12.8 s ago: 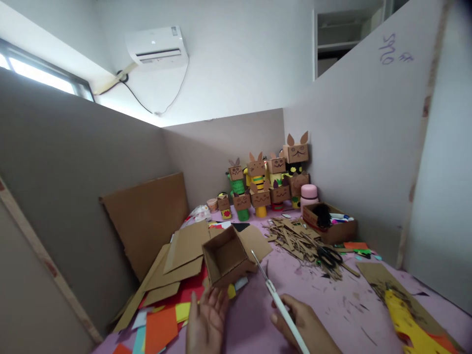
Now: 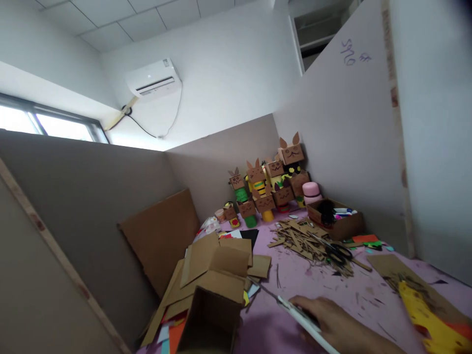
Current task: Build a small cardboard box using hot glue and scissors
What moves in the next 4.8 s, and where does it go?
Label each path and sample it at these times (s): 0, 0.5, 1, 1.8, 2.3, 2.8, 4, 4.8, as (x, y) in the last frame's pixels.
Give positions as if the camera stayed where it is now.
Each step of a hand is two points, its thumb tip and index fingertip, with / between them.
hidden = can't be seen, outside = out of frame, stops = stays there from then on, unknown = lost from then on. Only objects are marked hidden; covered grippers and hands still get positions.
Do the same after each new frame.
small open cardboard box: hidden (229, 297) (239, 285) (249, 288) (250, 288) (250, 288) (251, 286) (250, 275)
white-handled scissors: (294, 312) (301, 291) (296, 306) (295, 307) (296, 308) (296, 308) (300, 311) (293, 306)
right hand: (311, 343)/(294, 332) (304, 317)/(290, 286) (307, 341)/(289, 296) (299, 343)/(286, 314) (300, 342)/(285, 315) (299, 339)/(288, 320) (298, 335)/(291, 319) (295, 325)/(288, 309)

